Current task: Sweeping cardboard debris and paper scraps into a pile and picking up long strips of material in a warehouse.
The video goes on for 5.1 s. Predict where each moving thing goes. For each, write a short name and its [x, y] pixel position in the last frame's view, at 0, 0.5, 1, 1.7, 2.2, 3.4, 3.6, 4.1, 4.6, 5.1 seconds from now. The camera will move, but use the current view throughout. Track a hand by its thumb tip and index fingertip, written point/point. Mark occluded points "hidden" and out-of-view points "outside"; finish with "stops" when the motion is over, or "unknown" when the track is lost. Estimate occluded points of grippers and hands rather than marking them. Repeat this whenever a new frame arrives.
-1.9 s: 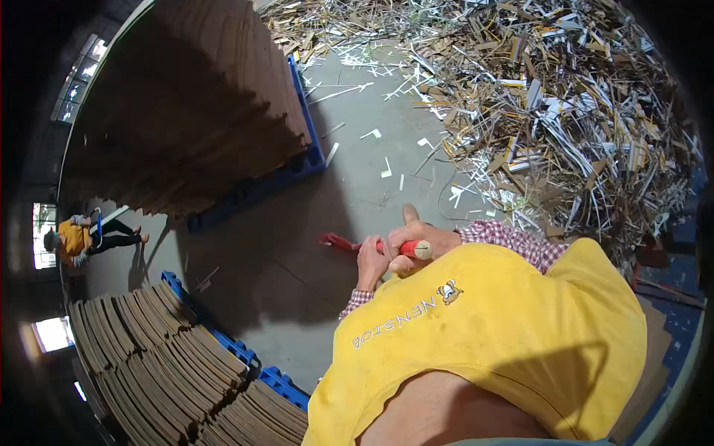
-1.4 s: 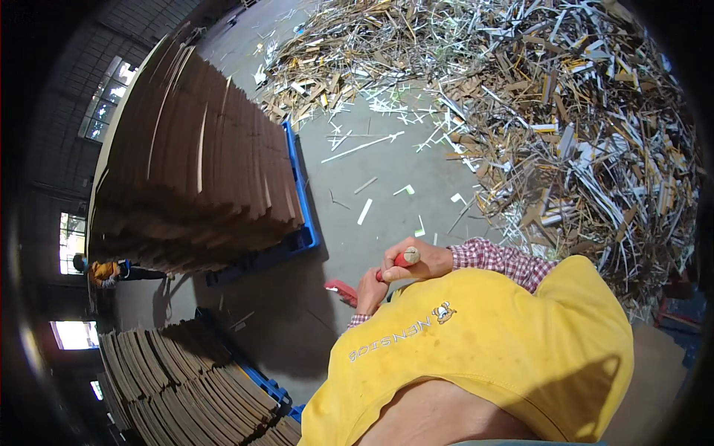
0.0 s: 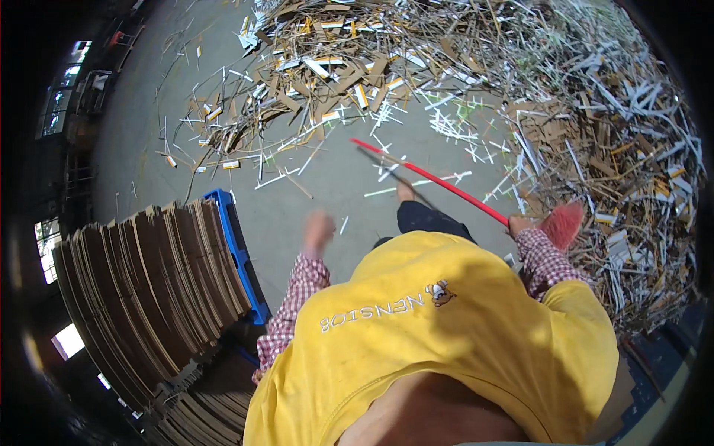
red broom: [457, 192] [384, 131] [366, 112] [332, 80] [314, 67] [377, 13] [358, 27] outside outside outside
left hand: [321, 209]/[320, 211] [251, 206]/[252, 210] [256, 75]/[258, 77] [314, 70]/[310, 83] [319, 51]/[316, 54] [382, 7]/[377, 13] [371, 30]/[367, 33] outside outside outside
right hand: [504, 229]/[512, 223] [405, 159]/[421, 157] [391, 150]/[406, 152] [333, 95]/[346, 104] [310, 69]/[318, 78] [359, 47]/[368, 53] [354, 35]/[364, 37] outside outside outside

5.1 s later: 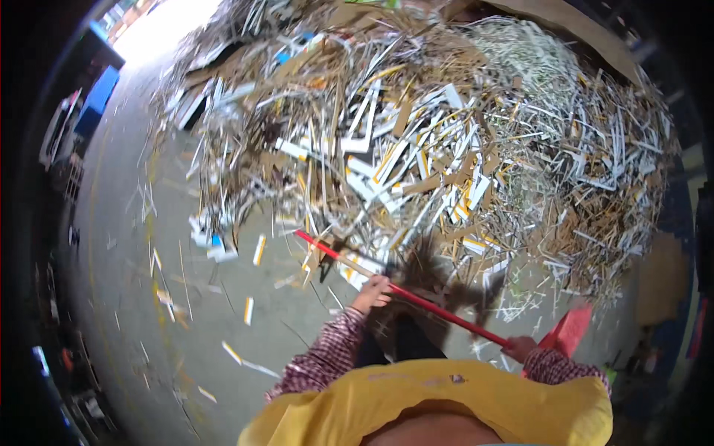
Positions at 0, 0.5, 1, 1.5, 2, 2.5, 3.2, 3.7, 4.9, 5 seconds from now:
red broom: [435, 310] [313, 350] outside outside outside outside outside outside outside outside
left hand: [385, 279]/[386, 282] [232, 376]/[238, 362] [299, 431]/[293, 431] outside [258, 432]/[264, 429] [218, 440]/[221, 441] outside outside outside outside
right hand: [502, 352]/[507, 346] [431, 312]/[429, 298] outside outside outside outside outside outside outside outside

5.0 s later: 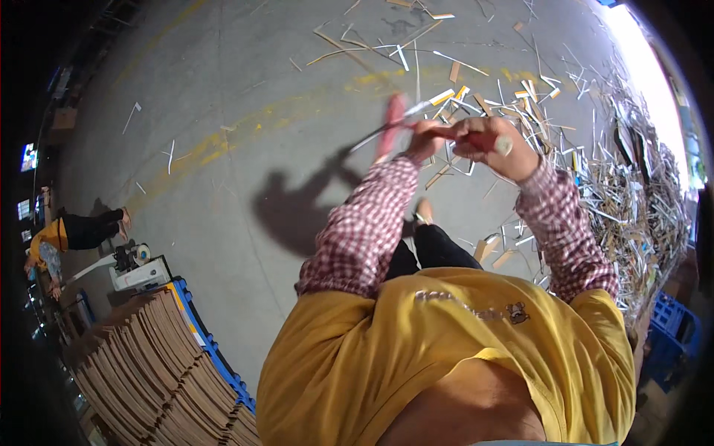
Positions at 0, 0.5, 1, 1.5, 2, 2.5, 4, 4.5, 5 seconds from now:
red broom: [426, 130] [381, 36] [192, 114] [151, 111] [115, 119] [105, 143] [102, 124] [129, 141] [160, 189]
left hand: [446, 135]/[441, 141] [405, 53]/[401, 48] [224, 110]/[220, 118] [180, 103]/[178, 109] [136, 112]/[135, 118] [123, 137]/[122, 141] [116, 121]/[113, 119] [147, 130]/[145, 131] [186, 174]/[186, 180]
right hand: [458, 156]/[458, 149] [410, 34]/[415, 23] [195, 76]/[203, 73] [143, 79]/[147, 77] [111, 94]/[111, 95] [98, 126]/[98, 126] [104, 124]/[105, 123] [105, 126]/[107, 126] [156, 187]/[157, 185]

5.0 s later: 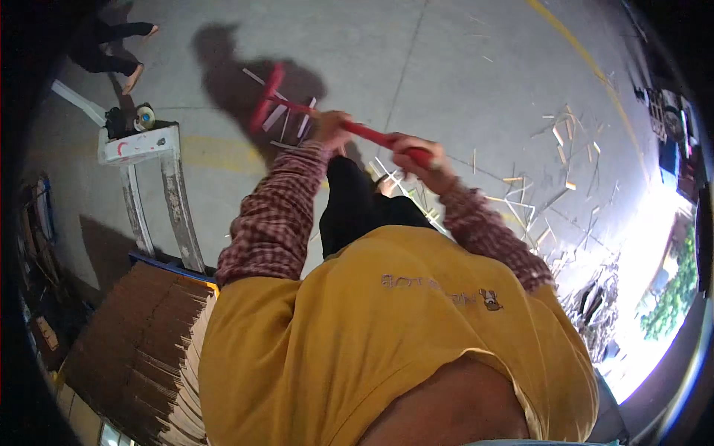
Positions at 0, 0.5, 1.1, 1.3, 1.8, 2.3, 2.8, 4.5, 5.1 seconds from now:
red broom: [332, 122] [482, 273] [414, 294] [492, 325] [540, 346] [559, 323] [557, 378] [520, 408] [515, 398]
left hand: [364, 124]/[352, 127] [500, 278]/[494, 276] [402, 279]/[398, 277] [487, 306]/[485, 303] [532, 328]/[530, 326] [550, 312]/[548, 309] [545, 374]/[547, 368] [514, 398]/[513, 397] [509, 387]/[508, 386]
right hand: [398, 160]/[397, 156] [519, 363]/[523, 359] [445, 334]/[445, 331] [511, 365]/[511, 363] [530, 377]/[532, 376] [566, 342]/[566, 340] [555, 393]/[555, 393] [533, 413]/[531, 414] [524, 403]/[522, 403]

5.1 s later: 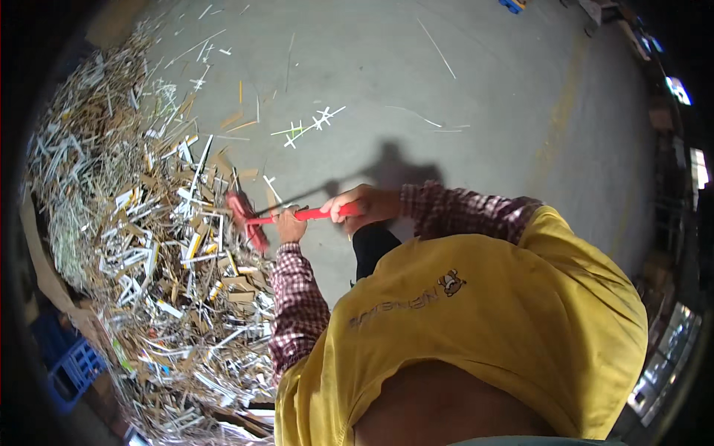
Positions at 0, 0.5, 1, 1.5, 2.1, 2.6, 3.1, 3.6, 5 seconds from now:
red broom: [290, 216] [406, 138] [458, 94] [450, 71] outside outside outside [196, 42] [179, 4]
left hand: [312, 205]/[305, 205] [416, 150]/[408, 149] [450, 116]/[453, 114] [452, 99]/[449, 97] outside outside/[329, 3] outside [221, 39]/[219, 40] outside
right hand: [352, 228]/[346, 221] [463, 160]/[460, 161] [528, 110]/[524, 105] [508, 62]/[503, 62] outside outside outside [231, 10]/[235, 10] outside

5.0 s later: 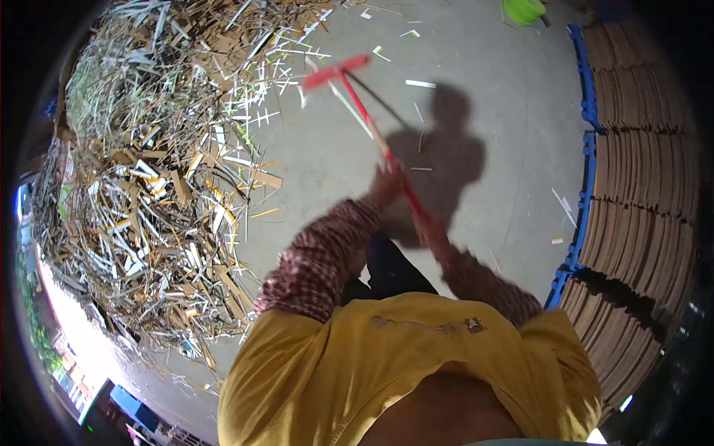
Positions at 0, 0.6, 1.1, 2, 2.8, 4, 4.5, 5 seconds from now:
red broom: [382, 145] [433, 189] [253, 180] [215, 381] [249, 444] outside outside outside
left hand: [405, 193]/[401, 183] [312, 300]/[305, 299] [283, 335]/[273, 332] [217, 357]/[216, 354] [242, 427]/[243, 426] outside outside outside
right hand: [423, 225]/[423, 229] [471, 251]/[478, 259] [353, 237]/[360, 237] [176, 389]/[174, 384] outside/[216, 443] outside outside outside

